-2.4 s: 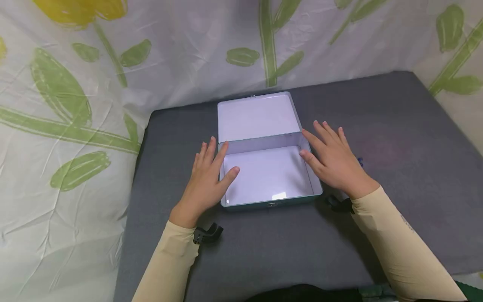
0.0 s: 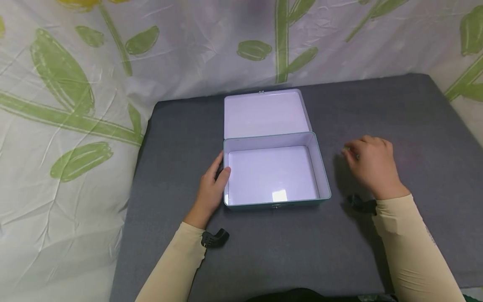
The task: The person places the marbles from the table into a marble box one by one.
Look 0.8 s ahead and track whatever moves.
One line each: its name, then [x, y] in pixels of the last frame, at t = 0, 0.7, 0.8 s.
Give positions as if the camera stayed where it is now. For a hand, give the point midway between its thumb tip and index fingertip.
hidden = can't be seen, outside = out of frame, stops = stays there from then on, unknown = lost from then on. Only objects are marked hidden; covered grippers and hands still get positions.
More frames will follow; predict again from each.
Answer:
yellow-green glass marble: [344, 150] [321, 122] [305, 121]
right hand: [339, 150] [315, 126] [304, 125]

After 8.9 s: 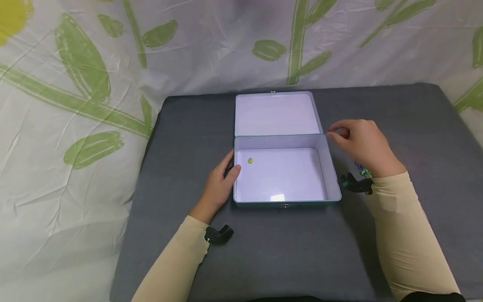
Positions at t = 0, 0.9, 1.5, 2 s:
red glass marble: [328, 133] [289, 130] [270, 130] [258, 139]
right hand: [323, 135] [286, 133] [267, 133] [254, 143]

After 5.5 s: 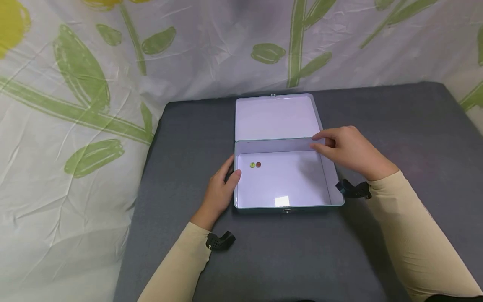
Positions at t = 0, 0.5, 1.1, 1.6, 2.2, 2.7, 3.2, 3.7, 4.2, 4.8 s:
blue glass marble: hidden hidden hidden [360, 165] [356, 153] [339, 139] [315, 131] [291, 132] [268, 136] [260, 154]
right hand: [307, 145] [334, 147] [350, 159] [354, 165] [350, 155] [334, 141] [311, 133] [288, 135] [265, 140] [257, 158]

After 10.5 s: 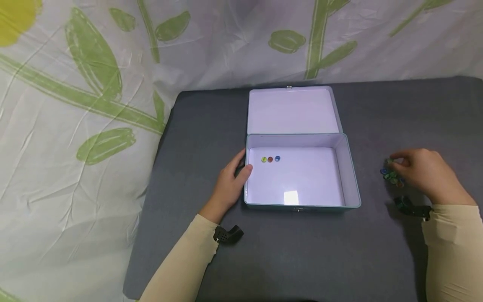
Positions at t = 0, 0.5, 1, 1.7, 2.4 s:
pale green glass marble: [389, 161] [382, 149] [359, 136] [315, 135] [286, 151]
right hand: [383, 161] [375, 150] [352, 139] [311, 138] [282, 155]

